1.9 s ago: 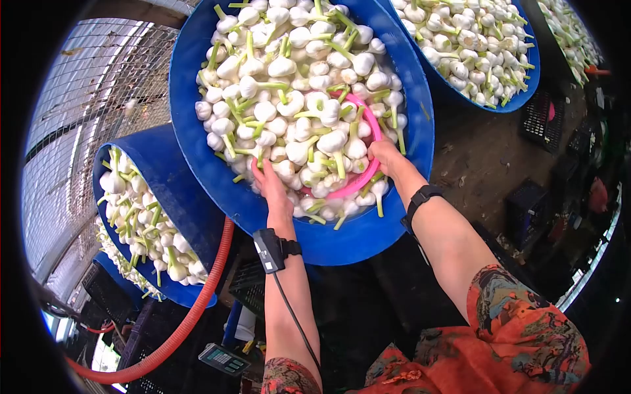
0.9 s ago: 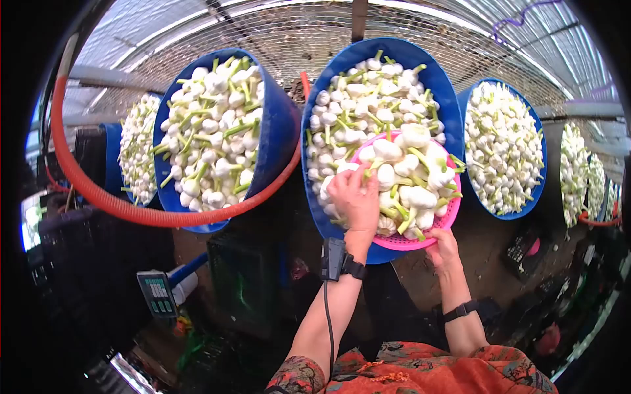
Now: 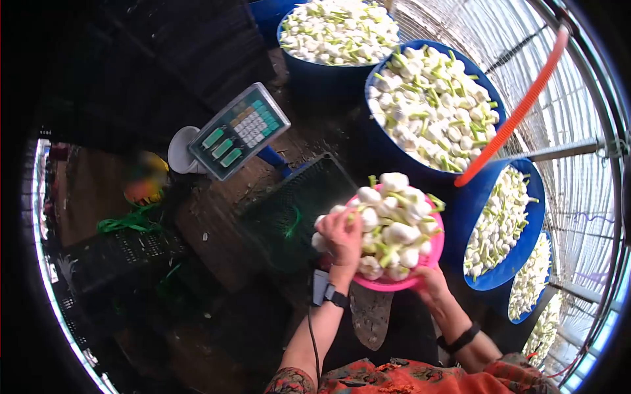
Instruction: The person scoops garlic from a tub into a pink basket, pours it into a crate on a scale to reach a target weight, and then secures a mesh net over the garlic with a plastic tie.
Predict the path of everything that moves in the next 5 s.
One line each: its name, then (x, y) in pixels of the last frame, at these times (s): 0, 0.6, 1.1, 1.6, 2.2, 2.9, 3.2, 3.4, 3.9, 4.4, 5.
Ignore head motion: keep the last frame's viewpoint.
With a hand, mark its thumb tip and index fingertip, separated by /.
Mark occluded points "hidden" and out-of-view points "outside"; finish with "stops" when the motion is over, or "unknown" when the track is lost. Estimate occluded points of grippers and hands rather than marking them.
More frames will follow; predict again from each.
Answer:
pink plastic basket: (391, 239) (308, 227) (337, 228) (528, 254) (501, 229) (494, 243) (491, 241) (495, 244) (516, 242) (453, 234) (322, 222)
left hand: (355, 217)/(352, 211) (329, 251)/(321, 249) (341, 246)/(333, 252) (518, 295)/(533, 279) (466, 206)/(448, 211) (493, 235)/(495, 224) (483, 235)/(483, 222) (485, 235)/(484, 221) (486, 236)/(482, 220) (409, 223)/(407, 208) (287, 239)/(308, 250)
right hand: (412, 273)/(414, 249) (325, 224)/(331, 231) (360, 219)/(372, 230) (525, 290)/(527, 278) (500, 251)/(512, 235) (495, 253)/(494, 243) (501, 262)/(501, 250) (506, 268)/(505, 256) (523, 273)/(522, 259) (486, 263)/(479, 241) (303, 185)/(324, 191)

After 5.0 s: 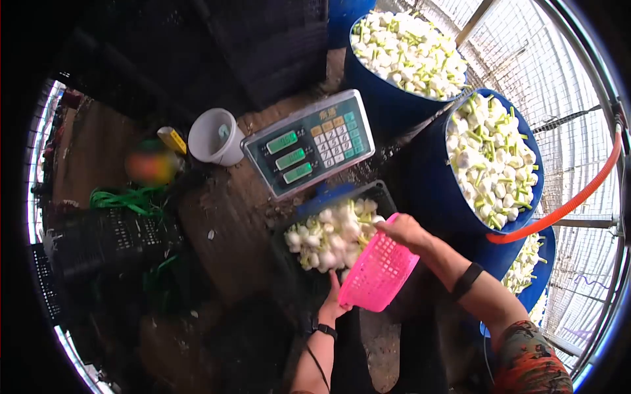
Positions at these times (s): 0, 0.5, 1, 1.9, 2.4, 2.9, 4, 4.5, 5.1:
pink plastic basket: (381, 264) (435, 286) (532, 304) (510, 304) (531, 313) (473, 283) (442, 265) (546, 314) (539, 308)
left hand: (329, 272)/(353, 287) (378, 252)/(371, 240) (331, 269)/(331, 249) (407, 321)/(396, 306) (356, 321)/(338, 307) (316, 325)/(292, 312) (348, 264)/(346, 259) (355, 256)/(346, 244) (376, 239)/(369, 219)
right hand: (376, 225)/(393, 233) (472, 294)/(471, 270) (533, 330)/(531, 330) (525, 319)/(526, 312) (527, 346)/(526, 337) (502, 322)/(514, 303) (462, 294)/(468, 276) (543, 344)/(544, 341) (532, 322)/(528, 317)

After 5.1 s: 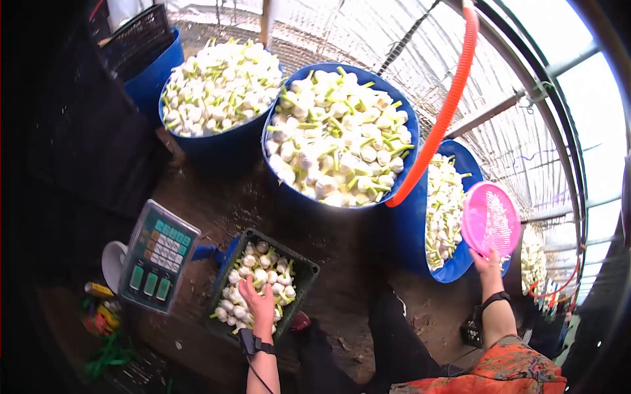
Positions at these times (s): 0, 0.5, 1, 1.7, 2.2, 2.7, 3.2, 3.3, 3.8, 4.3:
pink plastic basket: (490, 221) (443, 215) (443, 215) (537, 158) (363, 111) (346, 123) (346, 135) (349, 138) (359, 140) (343, 138)
left hand: (268, 286)/(250, 275) (296, 139)/(272, 144) (304, 151)/(275, 152) (360, 220)/(333, 193) (317, 182)/(287, 177) (274, 156)/(276, 173) (296, 159)/(293, 166) (298, 153)/(301, 158) (320, 159)/(324, 172) (296, 148)/(290, 165)
right hand: (488, 243)/(481, 240) (350, 163)/(352, 175) (442, 214)/(432, 221) (527, 200)/(513, 182) (357, 129)/(371, 94) (358, 150)/(357, 114) (348, 155)/(348, 126) (340, 152)/(342, 127) (353, 147)/(357, 128) (360, 152)/(359, 137)

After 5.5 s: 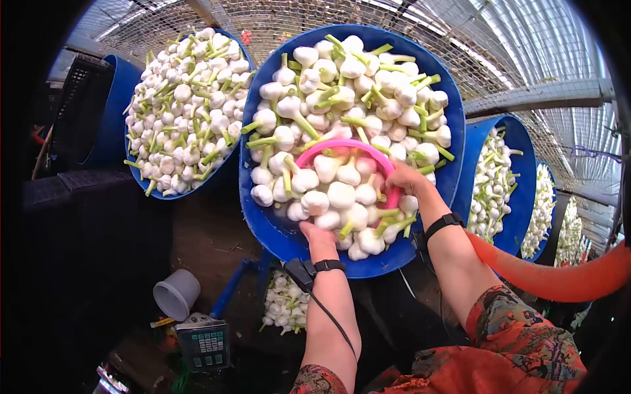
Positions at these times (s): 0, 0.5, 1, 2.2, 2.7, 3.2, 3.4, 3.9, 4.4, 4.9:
pink plastic basket: (345, 185) (337, 188) (336, 178) (324, 313) (328, 325) (334, 312) (332, 185) (338, 127) stops
left hand: (298, 216)/(310, 203) (283, 213)/(290, 204) (263, 217)/(268, 202) (315, 347)/(316, 349) (324, 355)/(329, 359) (313, 372)/(305, 364) (294, 357)/(281, 340) (333, 313)/(322, 306) (345, 329)/(336, 324) (349, 335)/(341, 331)
right hand: (388, 187)/(374, 169) (377, 170)/(384, 166) (380, 160)/(381, 156) (292, 324)/(297, 319) (299, 336)/(301, 330) (350, 324)/(337, 298) (387, 247)/(371, 230) (316, 239)/(318, 208) (328, 211)/(330, 209) (313, 259)/(318, 249)

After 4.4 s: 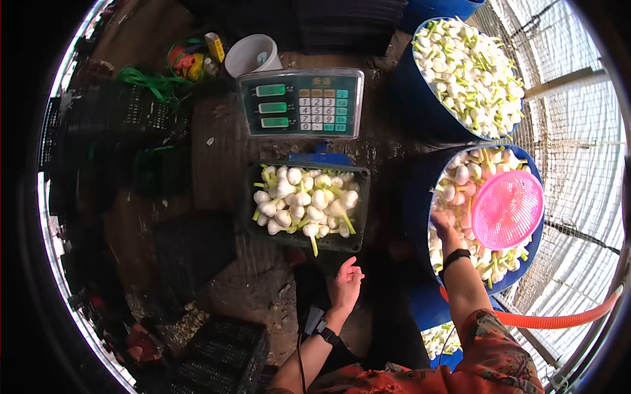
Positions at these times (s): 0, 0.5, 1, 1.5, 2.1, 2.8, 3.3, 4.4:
dark green plastic crate: (307, 205) (307, 205) (307, 205) (307, 205) (307, 205) (307, 205) (304, 203) (146, 272)
white garlic bulb: hidden (457, 223) (334, 209) (334, 209) (334, 209) hidden hidden hidden
left hand: (359, 269)/(353, 257) (335, 275)/(330, 264) (318, 279)/(312, 269) (316, 279)/(308, 270) (322, 280)/(314, 271) (245, 217)/(232, 210) (251, 199)/(250, 202) (155, 316)/(160, 314)
right hand: (427, 213)/(426, 214) (459, 219)/(451, 219) (421, 221)/(425, 216) (428, 239)/(429, 237) (420, 229)/(417, 225) (360, 213)/(371, 205) (362, 216)/(363, 210) (127, 223)/(129, 214)

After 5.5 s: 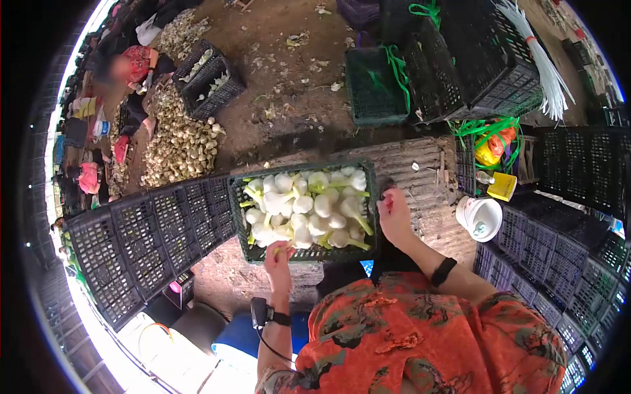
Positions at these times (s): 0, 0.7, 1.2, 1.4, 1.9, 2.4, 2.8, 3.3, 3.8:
left hand: (289, 246)/(289, 240) (279, 240)/(274, 228) (313, 237)/(310, 221) (314, 226)/(315, 209) (315, 229)/(298, 216) (297, 248)/(287, 232) (270, 237)/(256, 226) (309, 235)/(309, 215) (265, 221)/(264, 212)
right hand: (368, 211)/(377, 196) (297, 234)/(301, 224) (325, 207)/(318, 197) (341, 188)/(341, 170) (335, 227)/(332, 216) (344, 244)/(343, 226) (338, 237)/(346, 218) (337, 233)/(343, 222) (386, 219)/(388, 219)

